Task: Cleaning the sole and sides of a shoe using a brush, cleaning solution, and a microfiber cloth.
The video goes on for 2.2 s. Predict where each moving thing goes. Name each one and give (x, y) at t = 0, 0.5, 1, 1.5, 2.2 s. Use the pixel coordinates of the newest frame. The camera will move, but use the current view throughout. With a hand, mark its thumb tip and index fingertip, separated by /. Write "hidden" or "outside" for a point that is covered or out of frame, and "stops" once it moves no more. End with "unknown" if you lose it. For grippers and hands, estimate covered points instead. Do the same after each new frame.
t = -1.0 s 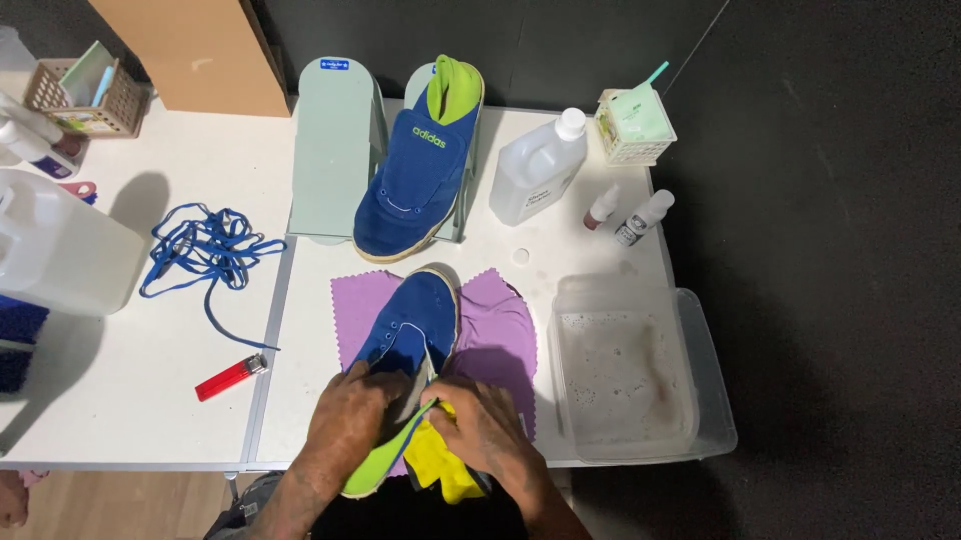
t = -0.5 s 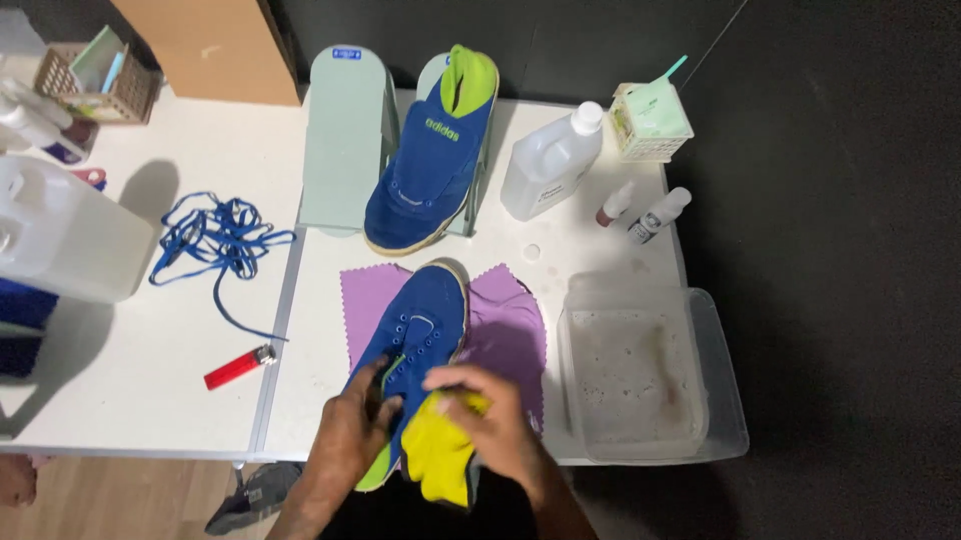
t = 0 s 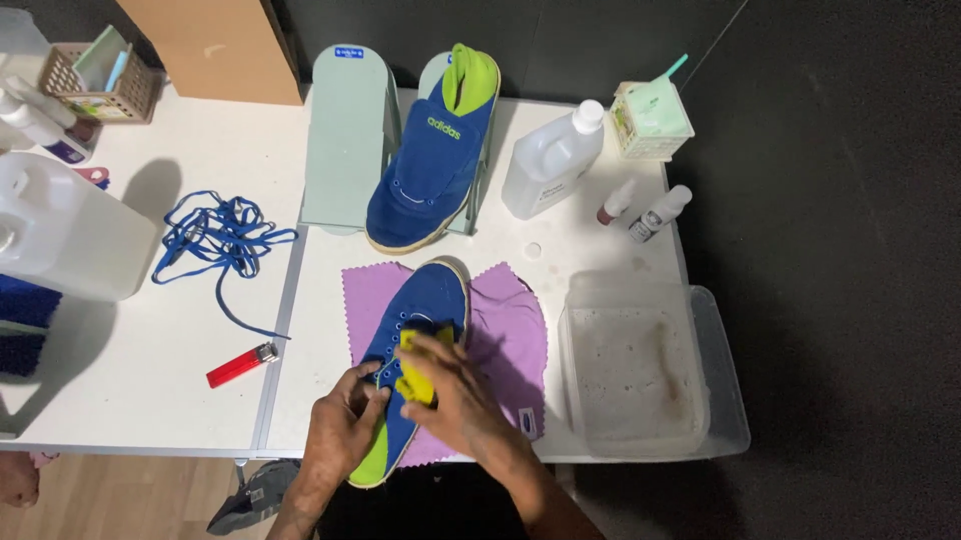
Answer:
yellow microfiber cloth: (420, 368) (390, 388) (399, 376) (441, 291) (420, 438)
left hand: (387, 392)/(381, 365) (374, 394)/(375, 365) (376, 388)/(372, 363) (382, 396)/(378, 373) (313, 461)/(308, 464)
right hand: (405, 408)/(397, 347) (396, 412)/(381, 390) (392, 404)/(396, 378) (448, 304)/(441, 290) (410, 424)/(397, 410)

